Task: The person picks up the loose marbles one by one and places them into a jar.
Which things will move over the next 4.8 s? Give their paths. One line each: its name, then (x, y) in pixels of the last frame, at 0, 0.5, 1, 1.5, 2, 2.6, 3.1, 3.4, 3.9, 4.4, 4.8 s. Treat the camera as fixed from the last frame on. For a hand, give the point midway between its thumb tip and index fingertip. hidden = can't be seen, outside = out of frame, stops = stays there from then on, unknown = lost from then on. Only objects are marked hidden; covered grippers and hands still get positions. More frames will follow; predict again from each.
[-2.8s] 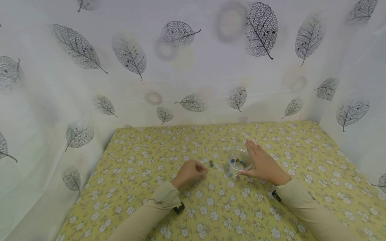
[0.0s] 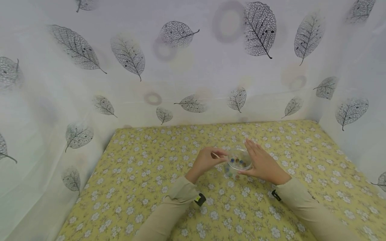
blue-green glass marble: (211, 165) (211, 165) (211, 165) (211, 165) (211, 166) (210, 166) (214, 164) (219, 161) (230, 160) (231, 160) hidden
left hand: (228, 158) (215, 161) (212, 165) (212, 167) (211, 169) (211, 169) (214, 166) (220, 163) (229, 161) stops

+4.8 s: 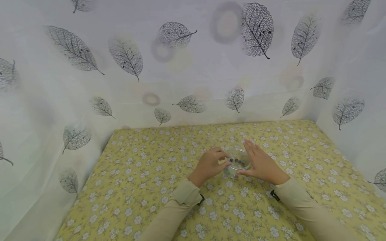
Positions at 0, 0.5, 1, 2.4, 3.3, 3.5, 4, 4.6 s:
dark olive glass marble: (209, 162) (209, 162) hidden (208, 161) (208, 158) (211, 155) (224, 155) (231, 157)
left hand: (230, 161) (220, 159) (212, 160) (210, 164) (209, 159) (212, 157) (224, 157) (231, 159)

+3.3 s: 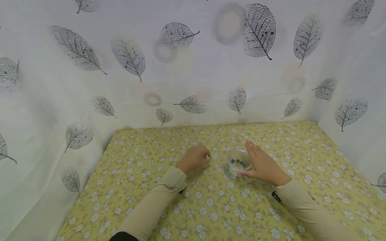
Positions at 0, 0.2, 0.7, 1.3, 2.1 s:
dark olive glass marble: (209, 158) (212, 155) (225, 156) (232, 158) hidden
left hand: (210, 160) (213, 158) (225, 158) (233, 159) (229, 158)

